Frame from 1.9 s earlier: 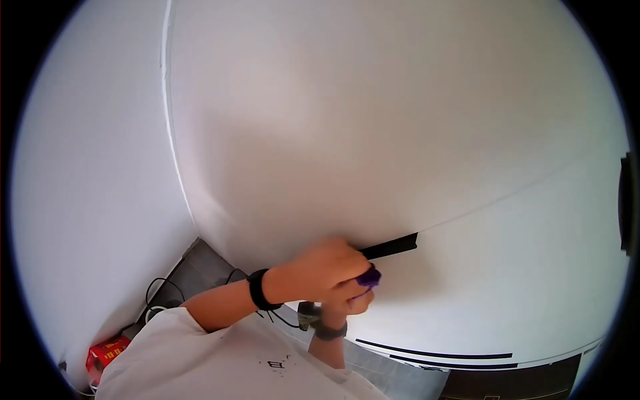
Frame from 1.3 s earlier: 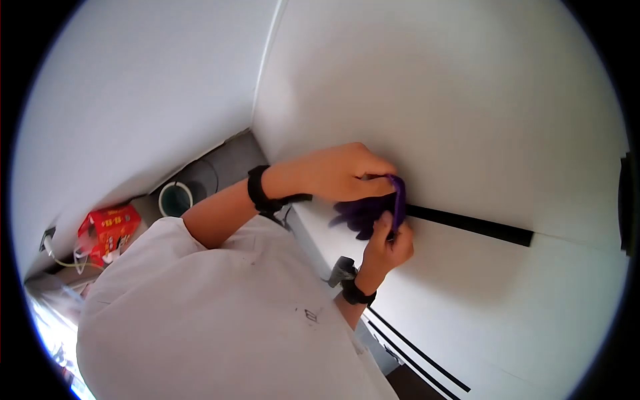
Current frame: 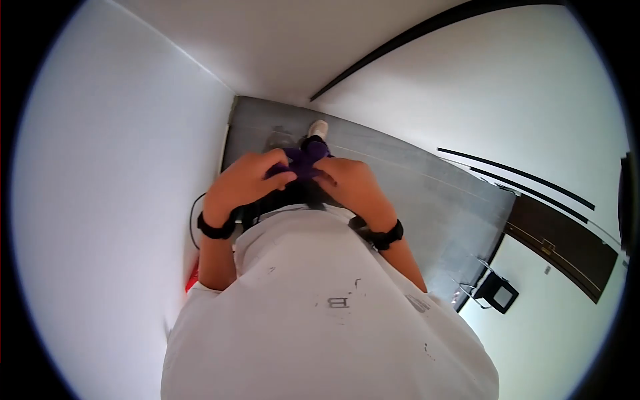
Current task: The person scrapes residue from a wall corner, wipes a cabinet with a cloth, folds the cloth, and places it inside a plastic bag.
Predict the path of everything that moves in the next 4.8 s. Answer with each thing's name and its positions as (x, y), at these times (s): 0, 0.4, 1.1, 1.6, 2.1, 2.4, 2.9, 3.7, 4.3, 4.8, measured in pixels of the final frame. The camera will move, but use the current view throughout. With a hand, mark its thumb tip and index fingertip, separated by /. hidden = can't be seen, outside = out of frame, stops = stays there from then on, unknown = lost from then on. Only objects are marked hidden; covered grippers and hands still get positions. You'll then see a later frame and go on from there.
purple cloth: (303, 162) (294, 161) (334, 139) (312, 143) (276, 147) (277, 151) (269, 153) (144, 50) (110, 245) (197, 355)
left hand: (291, 178)/(282, 171) (283, 176)/(277, 169) (328, 178)/(323, 171) (307, 170)/(302, 162) (278, 186)/(270, 180) (286, 192)/(277, 187) (276, 203)/(269, 199) (84, 102)/(79, 95) (173, 302)/(159, 304) (232, 378)/(233, 372)
right hand: (318, 178)/(321, 168) (307, 154)/(310, 143) (339, 134)/(329, 123) (323, 134)/(310, 129) (298, 133)/(282, 131) (294, 128)/(275, 129) (279, 140)/(267, 138) (220, 58)/(216, 19) (124, 224)/(84, 213) (201, 342)/(184, 356)

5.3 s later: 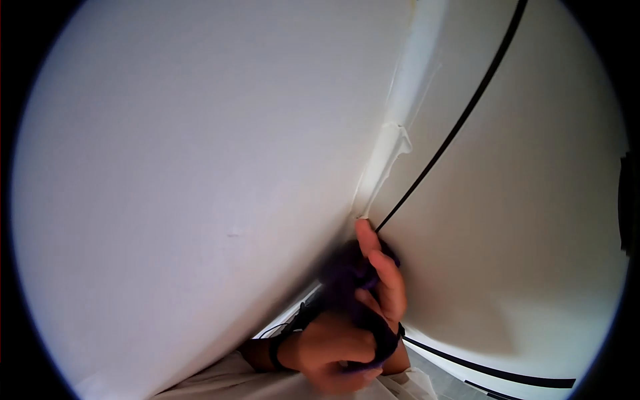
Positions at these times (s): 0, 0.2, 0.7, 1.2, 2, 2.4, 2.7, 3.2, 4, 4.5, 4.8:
purple cloth: (348, 280) (398, 201) (409, 206) (426, 190) (473, 154) (471, 132) (437, 187) (422, 205) (434, 201) (426, 201) (426, 202)
left hand: (298, 381)/(297, 377) (400, 254)/(399, 261) (404, 218)/(403, 192) (428, 201)/(415, 164) (477, 160)/(471, 141) (467, 147)/(463, 133) (439, 198)/(436, 174) (424, 214)/(414, 179) (436, 213)/(429, 178) (431, 213)/(430, 182) (431, 212)/(426, 186)
right hand: (283, 318)/(282, 290) (383, 226)/(395, 192) (401, 214)/(412, 182) (424, 206)/(432, 176) (473, 167)/(469, 162) (459, 155)/(463, 147) (420, 214)/(431, 198) (406, 222)/(415, 210) (423, 221)/(429, 209) (420, 225)/(430, 208) (412, 231)/(422, 209)

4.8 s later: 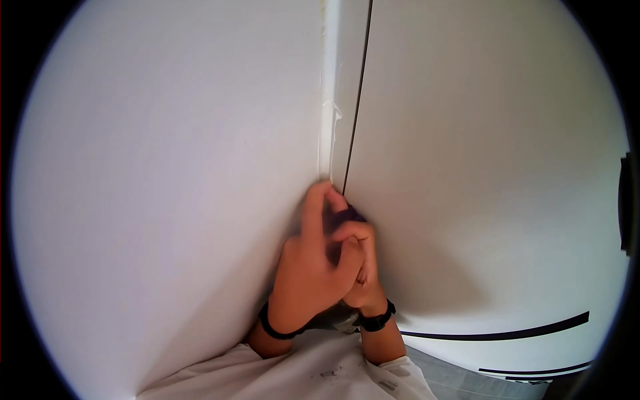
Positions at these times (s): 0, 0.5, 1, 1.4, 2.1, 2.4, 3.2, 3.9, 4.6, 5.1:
purple cloth: (343, 219) (345, 220) (340, 219) (343, 226) (327, 236) (335, 240) (360, 244) (359, 242) (357, 243) (348, 242)
left hand: (350, 234)/(333, 194) (349, 237)/(332, 191) (328, 237)/(319, 187) (303, 208)/(293, 172) (299, 219)/(285, 176) (298, 219)/(289, 173) (334, 226)/(315, 177) (343, 221)/(332, 180) (339, 218)/(337, 182) (325, 213)/(325, 176)
right hand: (337, 264)/(338, 232) (327, 276)/(338, 239) (319, 266)/(324, 228) (338, 246)/(323, 228) (323, 258)/(306, 238) (330, 259)/(308, 244) (354, 263)/(337, 250) (369, 261)/(354, 244) (376, 255)/(360, 244) (370, 257)/(353, 245)

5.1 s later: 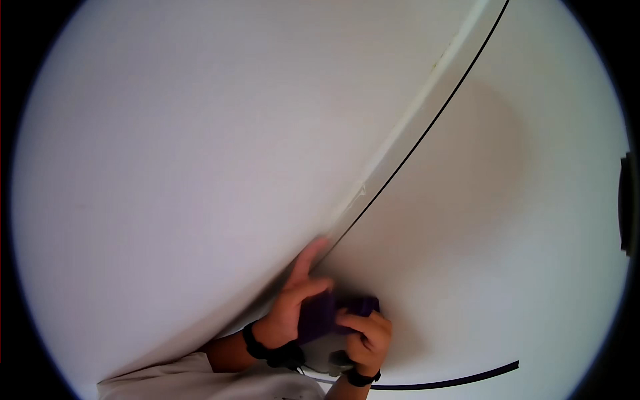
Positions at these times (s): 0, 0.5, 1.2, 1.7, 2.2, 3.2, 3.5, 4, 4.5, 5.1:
purple cloth: (333, 313) (327, 317) (321, 319) (317, 316) (309, 316) (107, 377) hidden hidden hidden hidden
left hand: (322, 282)/(321, 240) (313, 285)/(321, 239) (310, 291)/(312, 226) (299, 290)/(306, 212) (273, 276)/(296, 197) (73, 308)/(106, 122) unknown
right hand: (354, 330)/(340, 317) (350, 337)/(335, 325) (345, 340)/(327, 327) (338, 342)/(316, 324) (326, 331)/(307, 321) (107, 399)/(78, 375) unknown

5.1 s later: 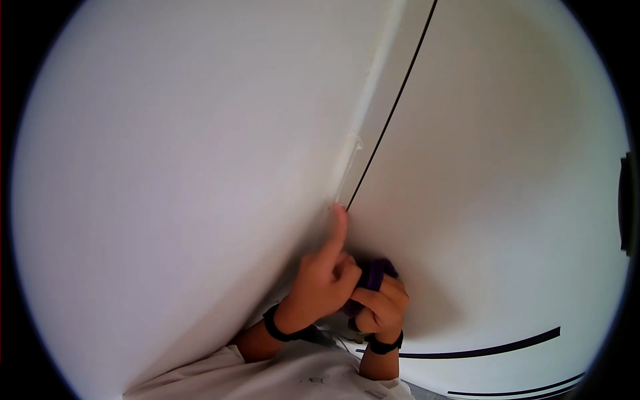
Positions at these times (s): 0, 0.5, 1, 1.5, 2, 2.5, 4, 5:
purple cloth: (372, 277) (381, 292) (541, 256) (538, 250) (542, 242) (508, 261) (486, 258) (486, 270)
small white scrap of caulk: hidden hidden (486, 180) (502, 192) (503, 193) (481, 225) (481, 240) (489, 259)
left hand: (344, 264)/(336, 206) (366, 274)/(342, 212) (477, 238)/(456, 186) (506, 214)/(504, 194) (509, 198)/(505, 192) (484, 228)/(482, 226) (479, 237)/(481, 239) (486, 259)/(488, 259)
right hand: (361, 298)/(353, 293) (366, 312)/(363, 307) (534, 274)/(538, 278) (545, 247)/(548, 246) (542, 247)/(546, 243) (509, 263)/(509, 265) (491, 259)/(491, 260) (486, 271)/(485, 270)

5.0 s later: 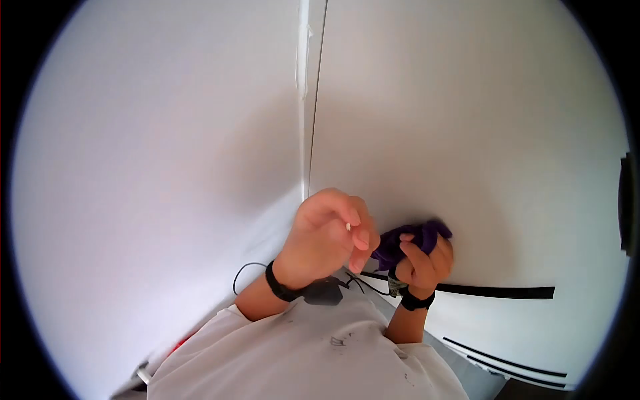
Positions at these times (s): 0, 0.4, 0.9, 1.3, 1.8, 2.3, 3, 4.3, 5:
purple cloth: (408, 241) (440, 256) (464, 305) (473, 295) (469, 297) (451, 302) (421, 294) (427, 278) (456, 264)
small white scrap of caulk: (348, 226) (444, 317) (472, 334) (475, 320) (467, 327) (457, 315) hidden hidden hidden
left hand: (332, 221)/(345, 223) (441, 325)/(443, 325) (468, 334)/(465, 331) (463, 321)/(474, 319) (458, 328)/(465, 324) (448, 316)/(453, 313) (300, 325)/(298, 320) (278, 306)/(282, 297) (440, 285)/(444, 262)
right hand: (411, 243)/(402, 242) (439, 273)/(436, 273) (481, 297)/(482, 299) (486, 291)/(486, 290) (482, 294)/(482, 294) (469, 297)/(466, 298) (454, 287)/(451, 284) (455, 283)/(447, 275) (466, 267)/(470, 260)

